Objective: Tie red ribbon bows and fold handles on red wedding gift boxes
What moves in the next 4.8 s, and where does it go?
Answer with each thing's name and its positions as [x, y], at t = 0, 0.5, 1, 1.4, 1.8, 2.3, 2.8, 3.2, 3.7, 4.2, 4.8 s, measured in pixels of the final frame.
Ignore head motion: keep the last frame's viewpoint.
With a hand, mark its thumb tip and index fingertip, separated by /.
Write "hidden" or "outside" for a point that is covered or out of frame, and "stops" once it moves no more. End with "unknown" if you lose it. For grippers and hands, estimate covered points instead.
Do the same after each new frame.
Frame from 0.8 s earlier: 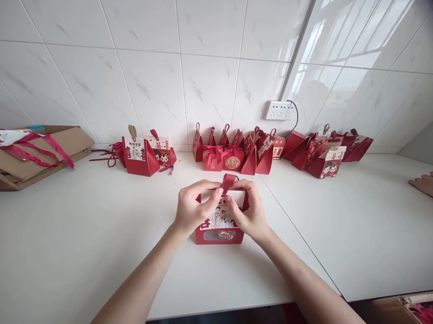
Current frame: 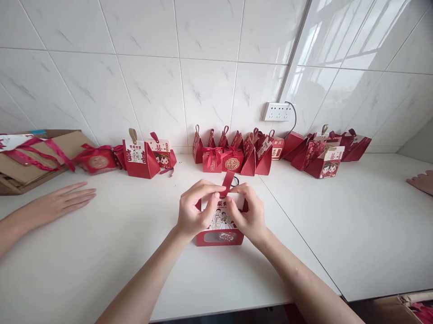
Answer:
right hand: [229, 197]/[230, 197] [230, 197]/[225, 194] [230, 197]/[224, 187] [230, 196]/[224, 189] [229, 204]/[222, 191] [238, 207]/[228, 193] [230, 193]/[227, 190] [230, 195]/[228, 191] [228, 193]/[226, 194] stops

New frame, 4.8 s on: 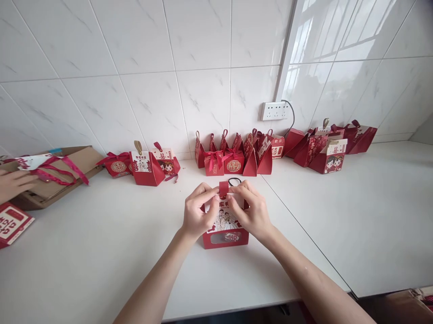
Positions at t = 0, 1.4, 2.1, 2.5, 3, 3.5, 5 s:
red gift box with window and red loop handle: [225, 222] [225, 219] [234, 208] [235, 208] [234, 208] [236, 173] [255, 182]
left hand: [218, 196]/[226, 199] [210, 191]/[213, 184] [224, 196]/[225, 195] [225, 196]/[225, 196] [223, 196]/[225, 194] [222, 195]/[208, 176] [221, 198]/[223, 183]
right hand: [230, 195]/[226, 196] [231, 191]/[234, 195] [247, 178]/[242, 174] [247, 179]/[243, 180] [248, 182]/[250, 170] [251, 177]/[247, 174] [268, 174]/[262, 179]

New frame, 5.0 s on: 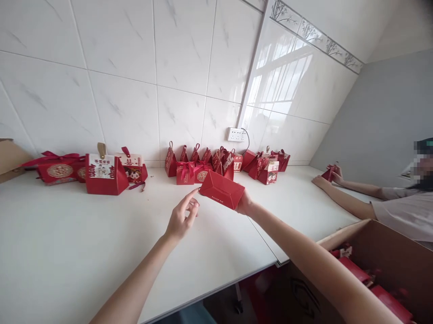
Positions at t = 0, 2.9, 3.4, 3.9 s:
red gift box with window and red loop handle: [222, 191] outside hidden hidden
right hand: [232, 184]/[227, 188] outside unknown

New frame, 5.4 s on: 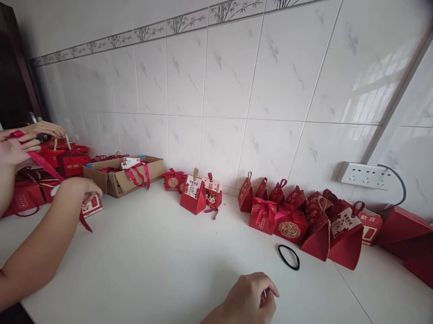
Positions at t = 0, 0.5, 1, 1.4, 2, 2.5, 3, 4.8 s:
red cartoon couple gift box with gold handle: hidden [429, 269] [266, 243] [260, 266] [252, 276] [274, 245] [297, 275] [284, 267]
left hand: [268, 300]/[278, 299] [262, 265]/[266, 270] [258, 259]/[241, 229] [259, 257]/[251, 238] [235, 228]/[233, 241] [291, 302]/[274, 253] [287, 317]/[268, 253] [267, 274]/[261, 264]

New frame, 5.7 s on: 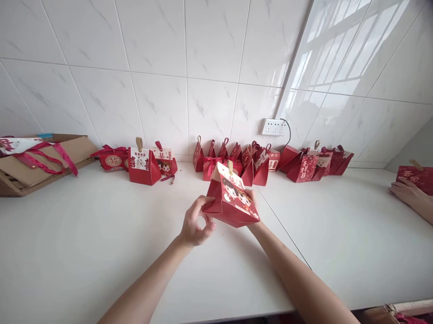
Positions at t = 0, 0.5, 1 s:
red cartoon couple gift box with gold handle: [231, 197] [232, 197] [228, 216]
left hand: [217, 224]/[216, 202] [228, 224]/[209, 188] [202, 196]/[218, 200]
right hand: [238, 187]/[236, 196] [242, 189]/[240, 190] [244, 239]/[246, 250]

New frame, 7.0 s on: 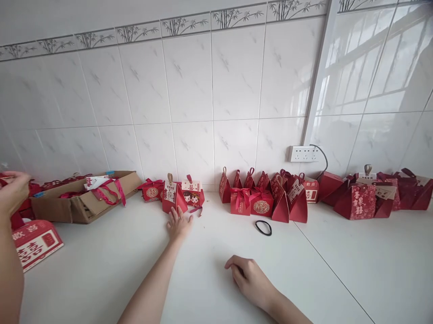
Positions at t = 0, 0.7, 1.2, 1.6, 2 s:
small red gift box with white flap and gold handle: [174, 198] [173, 199] [174, 199] [207, 202] [254, 227]
left hand: [190, 214]/[179, 206] [181, 196]/[159, 186] [171, 191]/[165, 183] [194, 203]/[184, 190] [247, 242]/[243, 225]
right hand: [235, 270]/[226, 275] [230, 274]/[221, 275] [231, 273]/[222, 274] [237, 252]/[246, 228] [249, 245]/[254, 226]

